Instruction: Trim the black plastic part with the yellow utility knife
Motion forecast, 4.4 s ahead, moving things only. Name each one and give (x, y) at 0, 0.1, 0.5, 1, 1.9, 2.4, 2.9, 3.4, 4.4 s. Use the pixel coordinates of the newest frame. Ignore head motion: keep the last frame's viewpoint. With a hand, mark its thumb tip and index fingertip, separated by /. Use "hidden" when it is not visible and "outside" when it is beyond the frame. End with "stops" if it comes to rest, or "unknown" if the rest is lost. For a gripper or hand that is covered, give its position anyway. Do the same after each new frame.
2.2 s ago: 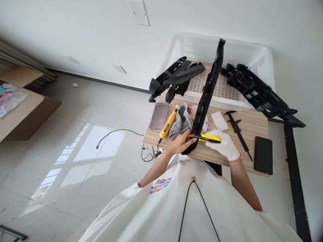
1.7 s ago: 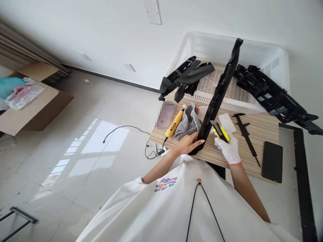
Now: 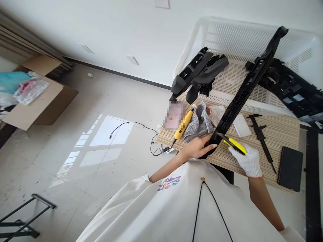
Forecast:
long black plastic trim part: (246, 91) (246, 90) (244, 88) (238, 91) (244, 96) (241, 98) (244, 98) (243, 98) (248, 103)
yellow utility knife: (234, 145) (241, 138) (243, 143) (244, 148) (235, 145) (236, 145) (237, 144) (237, 142) (241, 144)
left hand: (217, 146)/(210, 146) (217, 146)/(210, 146) (216, 146)/(209, 146) (214, 143)/(208, 145) (212, 151)/(219, 139) (210, 152)/(219, 139) (210, 151)/(218, 143) (211, 152)/(217, 143) (217, 150)/(213, 147)

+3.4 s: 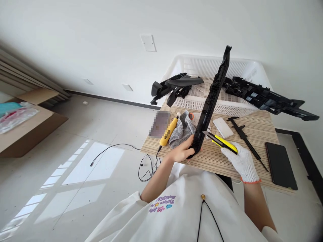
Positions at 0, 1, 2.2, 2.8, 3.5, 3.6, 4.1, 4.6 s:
long black plastic trim part: (213, 98) (218, 101) (226, 100) (223, 101) (218, 99) (217, 100) (218, 95) (222, 93)
yellow utility knife: (223, 143) (226, 143) (228, 149) (222, 156) (223, 153) (226, 153) (221, 156) (220, 154)
left hand: (196, 153)/(201, 144) (202, 150)/(199, 149) (203, 151)/(204, 142) (198, 152)/(201, 138) (196, 153)/(200, 136) (195, 153)/(200, 136) (196, 152)/(199, 134) (197, 147)/(198, 134)
right hand: (222, 149)/(223, 146) (227, 148)/(229, 148) (226, 158)/(227, 149) (225, 161)/(225, 152) (225, 160)/(225, 152) (224, 161)/(224, 152) (223, 160)/(223, 153) (225, 156)/(225, 151)

